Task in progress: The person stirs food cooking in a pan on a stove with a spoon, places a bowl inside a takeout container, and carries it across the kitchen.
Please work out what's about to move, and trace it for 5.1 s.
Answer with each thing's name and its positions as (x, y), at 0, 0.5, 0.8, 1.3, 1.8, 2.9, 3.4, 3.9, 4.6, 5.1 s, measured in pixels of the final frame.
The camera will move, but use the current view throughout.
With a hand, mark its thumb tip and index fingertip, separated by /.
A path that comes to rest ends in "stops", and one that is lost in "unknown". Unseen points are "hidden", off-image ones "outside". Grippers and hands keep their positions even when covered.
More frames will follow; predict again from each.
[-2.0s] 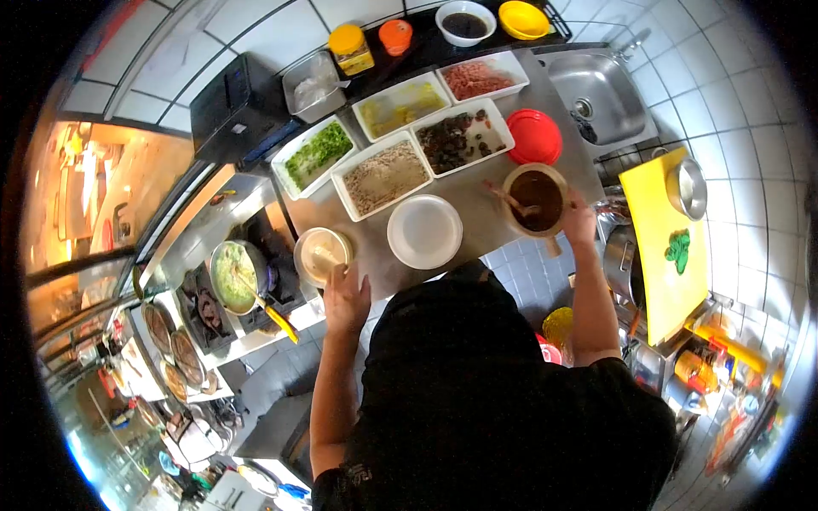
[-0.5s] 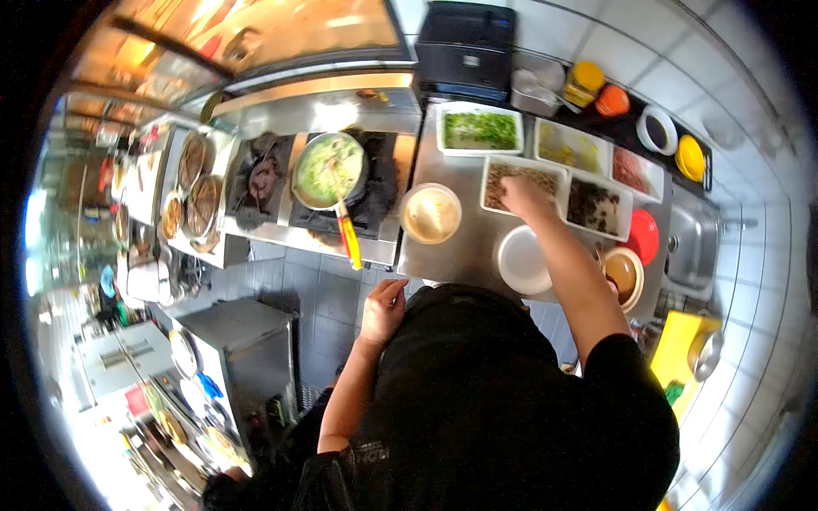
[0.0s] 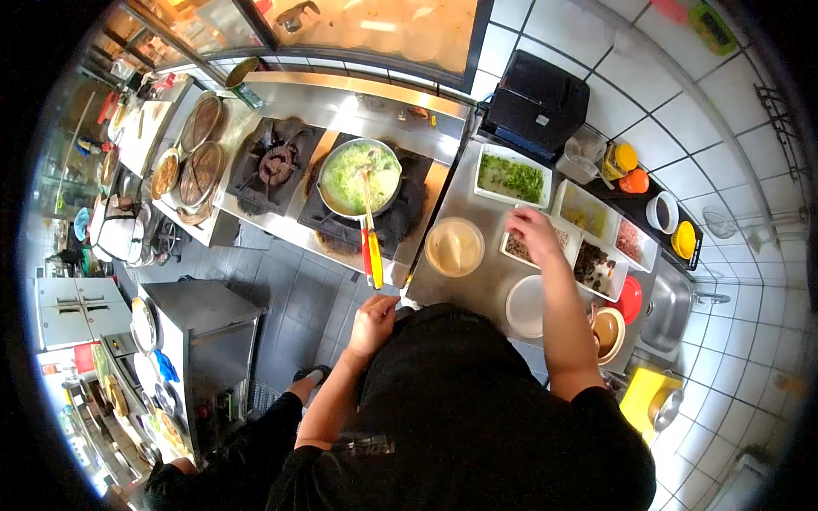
translucent rectangular lid: hidden hidden hidden hidden hidden hidden (694, 121) (540, 252) (551, 238) (548, 241)
left hand: (392, 307)/(397, 300) (389, 315)/(395, 306) (406, 318)/(409, 306) (429, 310)/(429, 312) (429, 326)/(436, 318) (424, 317)/(428, 308) (433, 292)/(440, 283) (506, 263)/(509, 245) (531, 234)/(531, 222) (519, 237)/(517, 216)
right hand: (508, 218)/(507, 215) (362, 160)/(367, 167) (386, 184)/(361, 145) unknown

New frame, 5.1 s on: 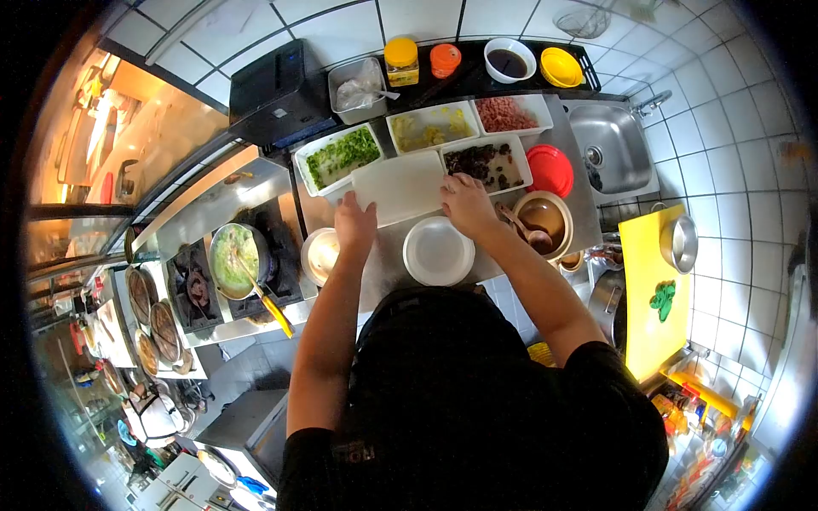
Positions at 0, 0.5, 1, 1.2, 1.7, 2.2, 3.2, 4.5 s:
white tub of dark food pieces: (486, 165) (486, 165) (486, 165) (484, 169) (506, 168) (406, 190) (399, 190) (407, 195)
left hand: (367, 208)/(352, 192) (367, 225)/(350, 194) (370, 227)/(348, 195) (377, 228)/(348, 196) (386, 227)/(348, 196) (347, 200)/(356, 214) (356, 209)/(362, 209) unknown
right hand: (446, 206)/(445, 193) (445, 210)/(444, 198) (511, 157)/(515, 152) (522, 160)/(528, 160) (543, 156)/(549, 155) (450, 172)/(457, 170) (436, 162)/(430, 165) (542, 193)/(542, 185)

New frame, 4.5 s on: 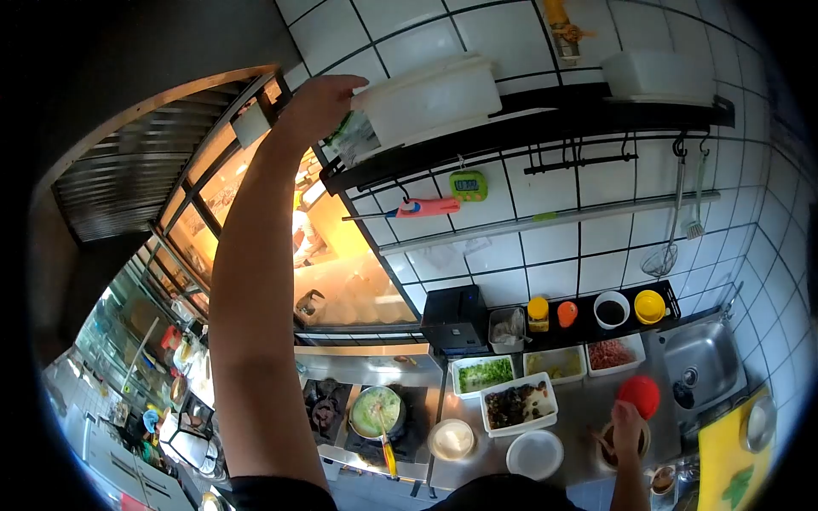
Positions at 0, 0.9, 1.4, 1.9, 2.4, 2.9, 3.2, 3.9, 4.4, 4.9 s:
white tub of diced pink ham: (615, 354) (615, 354) (615, 354) (615, 354) (615, 354) (615, 354) (615, 354) (615, 354) (649, 370) (592, 375)
translucent rectangular lid: (419, 74) (404, 62) (498, 353) (520, 396) stops
left hand: (352, 97)/(361, 85) (354, 58)/(353, 46) (430, 388)/(428, 373) (492, 426)/(494, 417) (490, 416)/(489, 413) (489, 391)/(487, 391) (488, 390)/(488, 389) (491, 404)/(494, 401) (493, 404)/(494, 401) (488, 397)/(491, 397)
right hand: (617, 409)/(619, 403) (614, 425)/(614, 422) (608, 430)/(610, 426) (557, 396)/(555, 395) (553, 408)/(555, 404) (545, 376)/(550, 375) (545, 376)/(545, 376) (638, 355)/(649, 355) (679, 375)/(681, 377) (632, 391)/(630, 391)

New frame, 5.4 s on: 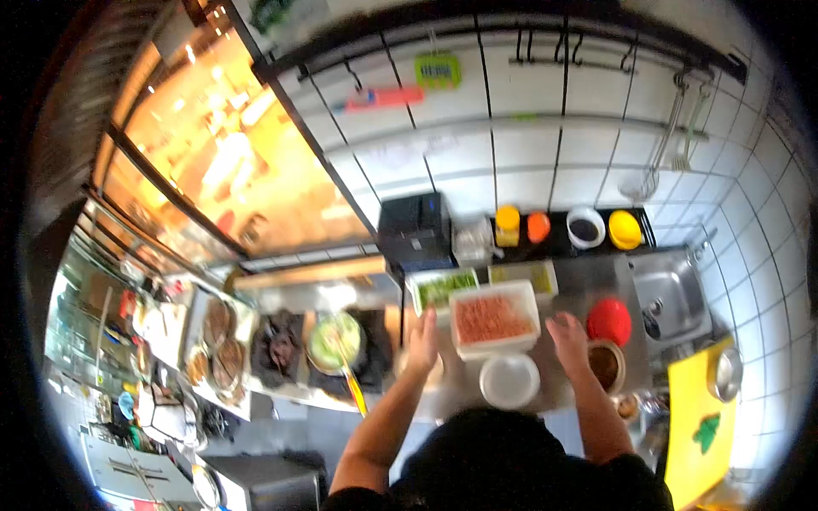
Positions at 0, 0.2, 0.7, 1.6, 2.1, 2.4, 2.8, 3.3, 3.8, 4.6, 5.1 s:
translucent rectangular lid: hidden hidden outside (494, 206) (510, 294) (497, 312) stops
round plastic container with beige contents: (422, 370) (422, 370) (422, 370) (422, 370) (422, 370) (422, 370) (422, 370) (422, 370) (422, 370) (420, 365) (402, 365)
left hand: (431, 309)/(429, 301) (403, 239)/(381, 207) outside (232, 4)/(225, 8) (471, 325)/(477, 307) (464, 349)/(468, 331) (463, 331)/(456, 318) (455, 296)/(449, 295) (446, 309)/(439, 306) (408, 382)/(408, 386) (383, 380)/(385, 388)
right hand: (551, 323)/(559, 314) (592, 327)/(602, 308) (622, 338)/(633, 328) (628, 351)/(634, 344) (575, 322)/(571, 319) (542, 318)/(543, 311) (535, 324)/(538, 313) (519, 297)/(527, 275) (532, 296)/(542, 275) (541, 359)/(548, 345) (531, 373)/(536, 371)

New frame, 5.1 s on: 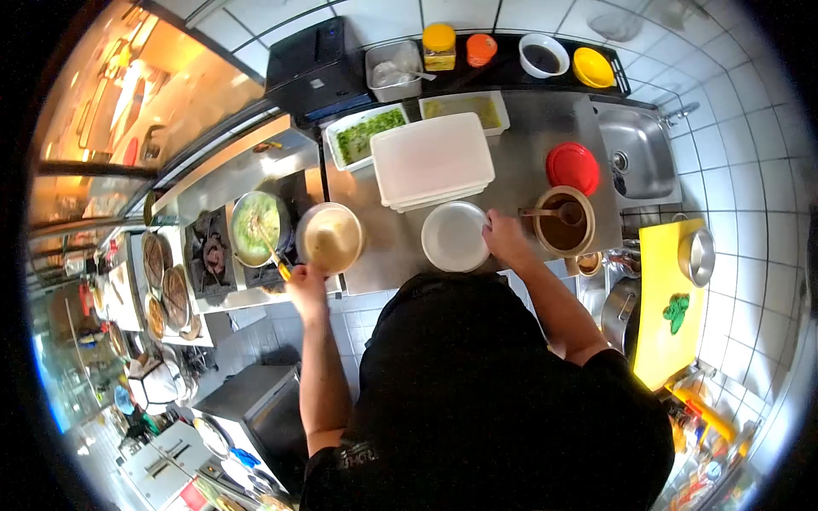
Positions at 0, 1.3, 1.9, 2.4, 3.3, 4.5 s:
round plastic container with beige contents: (330, 238) (433, 142) stops
empty white plastic bowl: (456, 236) (525, 162) stops
metal spoon with yellow handle: (279, 263) (279, 263) (248, 282) (253, 275) (231, 292) (232, 287)
left hand: (311, 262)/(317, 271) (271, 290)/(257, 268) (255, 306)/(248, 295) (261, 302)/(256, 289) (225, 311)/(226, 302) (214, 303)/(220, 293)
right hand: (485, 226)/(491, 223) (563, 178)/(577, 164) (536, 194)/(549, 180) (531, 206)/(544, 192) (527, 204)/(539, 187) (527, 199)/(539, 185)

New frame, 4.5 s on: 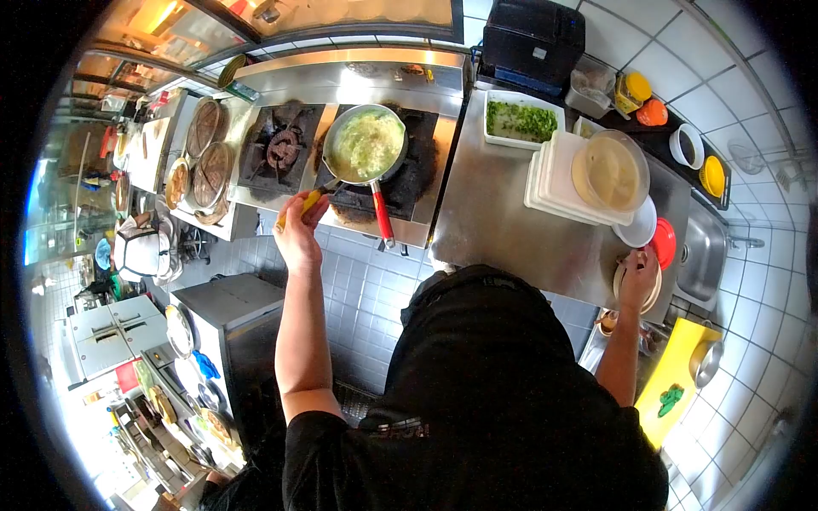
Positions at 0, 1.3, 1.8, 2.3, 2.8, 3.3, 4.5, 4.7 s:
white tub of pale shredded meat: (562, 215) (562, 215) (562, 215) (562, 215) (562, 215) (557, 212) (504, 308) (456, 332)
white tub of dark food pieces: (566, 207) (566, 207) (566, 207) (566, 207) (566, 207) (561, 205) (506, 300) (456, 326)
white tub of diced pink ham: (575, 192) (575, 192) (575, 192) (575, 192) (575, 192) (571, 191) (507, 297) (453, 327)
translucent rectangular lid: (591, 176) (591, 176) (591, 176) (591, 176) (591, 176) (588, 180) (512, 298) (443, 338)
round plastic container with beige contents: (610, 171) (610, 171) (610, 171) (610, 171) (610, 171) (608, 170) (520, 309) (448, 356)
metal spoon with yellow handle: (320, 192) (371, 187) (375, 196) stops
left hand: (299, 199)/(310, 191) (377, 223)/(381, 205) (387, 235)/(363, 207) (345, 203)/(387, 206) (367, 205)/(348, 190) (550, 149)/(560, 155) (458, 299)/(470, 281) (385, 348)/(391, 320)
right hand: (635, 253)/(647, 247) (637, 251)/(649, 244) (640, 255)/(650, 249) (638, 250)/(649, 242) (648, 221)/(642, 211) (635, 189)/(611, 184) (567, 283)/(544, 278) (502, 316)/(482, 307)

